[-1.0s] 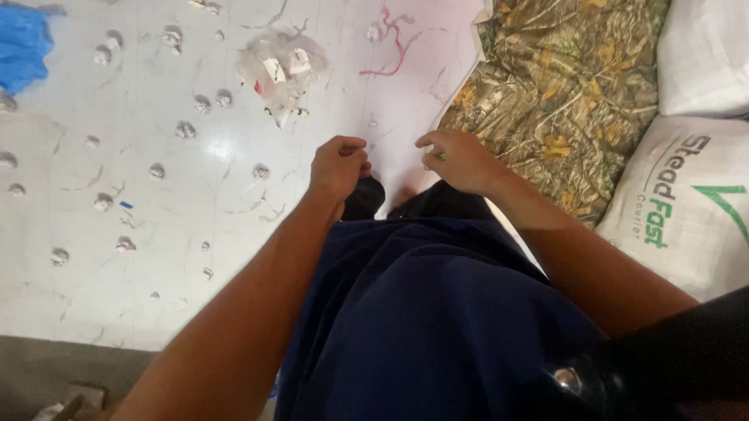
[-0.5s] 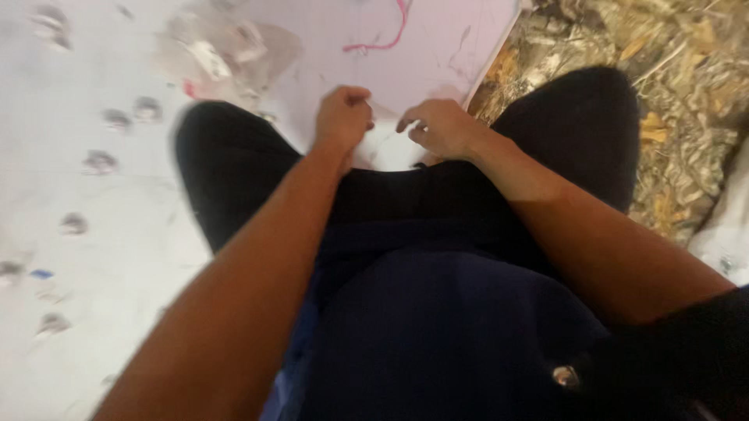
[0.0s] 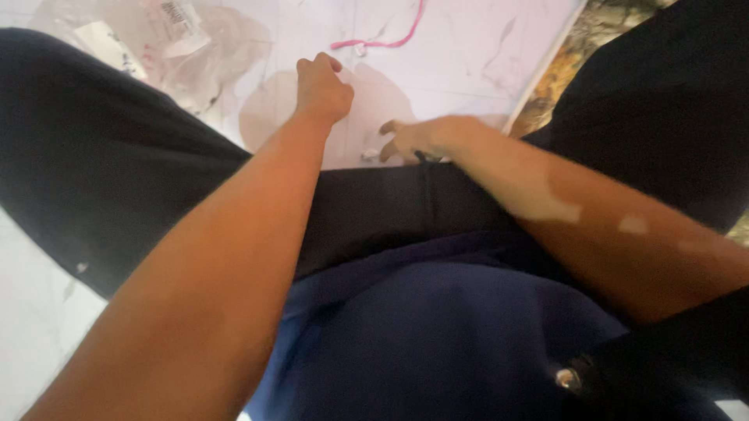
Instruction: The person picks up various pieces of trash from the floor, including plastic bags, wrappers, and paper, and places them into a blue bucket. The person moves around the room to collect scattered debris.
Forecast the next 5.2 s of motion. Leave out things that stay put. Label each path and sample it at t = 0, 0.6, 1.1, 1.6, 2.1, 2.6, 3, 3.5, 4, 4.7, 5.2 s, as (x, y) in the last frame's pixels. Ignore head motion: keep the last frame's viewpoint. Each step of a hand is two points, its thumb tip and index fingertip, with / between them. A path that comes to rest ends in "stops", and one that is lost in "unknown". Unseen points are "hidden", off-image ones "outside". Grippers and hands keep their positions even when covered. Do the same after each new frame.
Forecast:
pink plastic ribbon: (404, 39) (404, 39) (386, 79) (381, 73) hidden hidden hidden hidden hidden hidden hidden
small white crumpled paper scrap: (369, 154) (373, 154) (378, 134) (384, 108) hidden hidden hidden hidden hidden hidden hidden
left hand: (341, 89)/(338, 68) (360, 84)/(366, 57) (337, 103)/(344, 92) (361, 115)/(359, 102) unknown
right hand: (397, 162)/(382, 137) (415, 173)/(381, 172) (402, 156)/(383, 153) (381, 104)/(381, 101) unknown

